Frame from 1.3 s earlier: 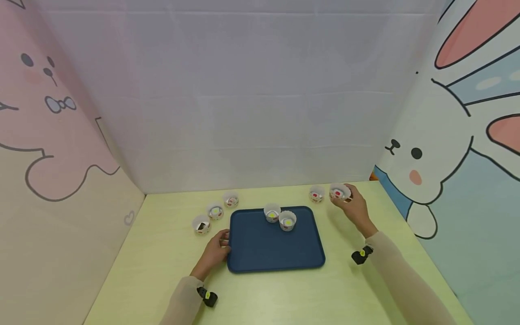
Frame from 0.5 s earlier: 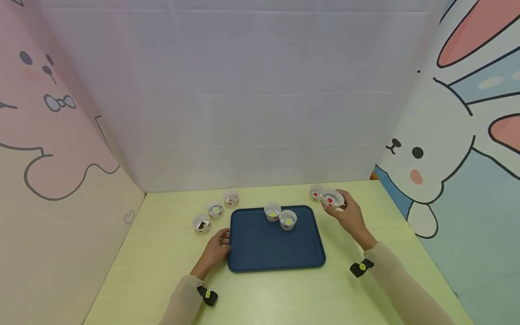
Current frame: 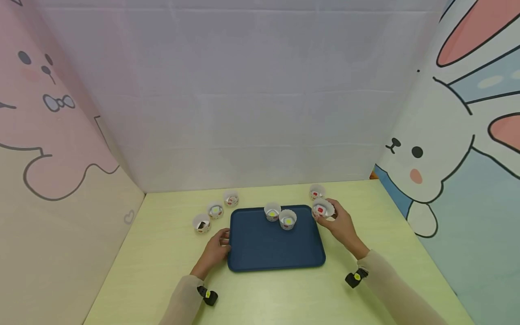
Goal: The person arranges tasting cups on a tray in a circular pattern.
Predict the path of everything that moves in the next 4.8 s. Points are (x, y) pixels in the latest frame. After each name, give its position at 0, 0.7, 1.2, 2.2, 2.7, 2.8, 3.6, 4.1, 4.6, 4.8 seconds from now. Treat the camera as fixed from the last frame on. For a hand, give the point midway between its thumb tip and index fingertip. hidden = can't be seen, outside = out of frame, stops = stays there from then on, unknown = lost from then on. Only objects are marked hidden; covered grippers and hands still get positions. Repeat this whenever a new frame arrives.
white tasting cup with red piece: (323, 209) (313, 220) (307, 225) (297, 233) (295, 235) stops
right hand: (318, 209) (309, 219) (303, 225) (293, 233) (292, 236) (292, 236) (292, 236) (295, 233) (300, 226) (303, 221)

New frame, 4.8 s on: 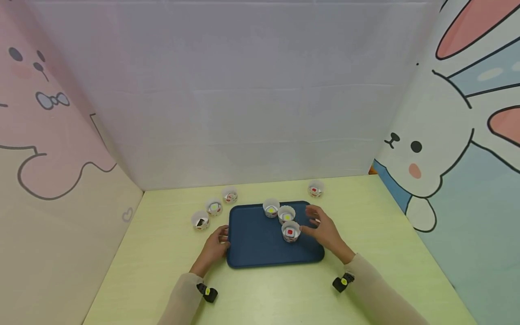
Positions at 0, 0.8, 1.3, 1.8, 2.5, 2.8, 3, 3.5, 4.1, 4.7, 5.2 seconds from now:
right hand: (302, 217) (321, 199) (327, 191) (329, 184) (328, 182) (327, 184) (327, 185) (322, 187) (316, 186) (313, 188) (312, 191)

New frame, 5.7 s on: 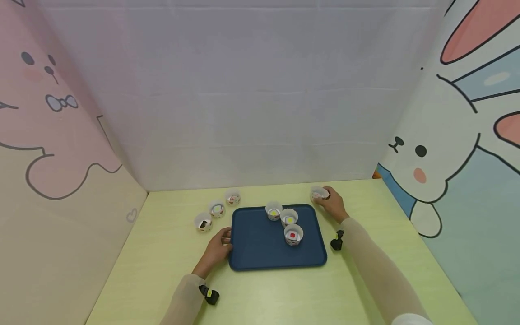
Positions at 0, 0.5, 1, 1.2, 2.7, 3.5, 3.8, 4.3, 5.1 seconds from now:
white tasting cup with red piece: (319, 194) (321, 194) (325, 193) (325, 193) (314, 197) (301, 206) (296, 212) (290, 220) (282, 239)
right hand: (317, 194) (319, 194) (322, 193) (322, 193) (311, 197) (297, 206) (293, 212) (286, 220) (278, 238)

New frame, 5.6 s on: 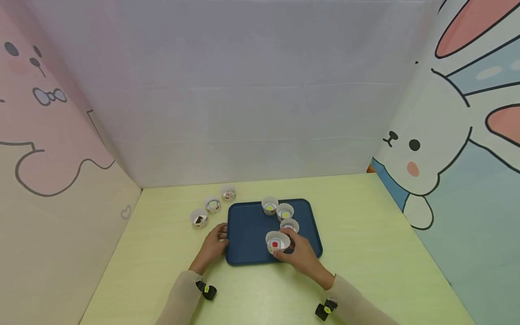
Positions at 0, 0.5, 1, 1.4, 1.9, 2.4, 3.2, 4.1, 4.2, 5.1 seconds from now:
right hand: (274, 244) (273, 249) (273, 250) (274, 249) (279, 247) (279, 248) (286, 243) (308, 227) (309, 225) (314, 222)

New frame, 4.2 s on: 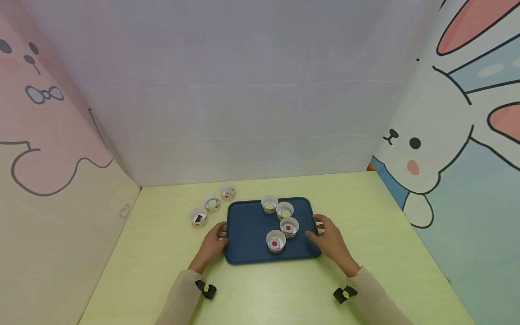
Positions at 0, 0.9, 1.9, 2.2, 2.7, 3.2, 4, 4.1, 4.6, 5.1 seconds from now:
left hand: (226, 231) (226, 231) (225, 231) (219, 227) (202, 215) (184, 209) (193, 214) (193, 214) (198, 217) (196, 218)

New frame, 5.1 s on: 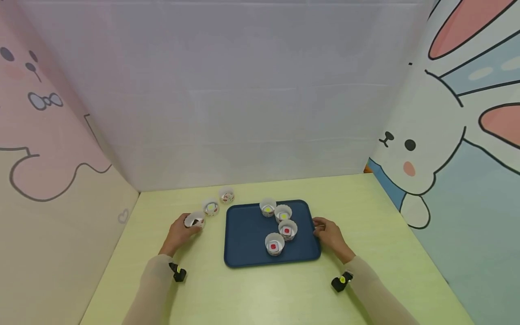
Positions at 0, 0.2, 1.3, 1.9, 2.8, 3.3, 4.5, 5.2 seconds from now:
white tasting cup with dark brown piece: (194, 221) (192, 222) (203, 219) (225, 227) (246, 236) (252, 238) (256, 239) (256, 239)
left hand: (195, 222) (193, 222) (205, 219) (227, 228) (246, 238) (253, 239) (255, 238) (245, 233)

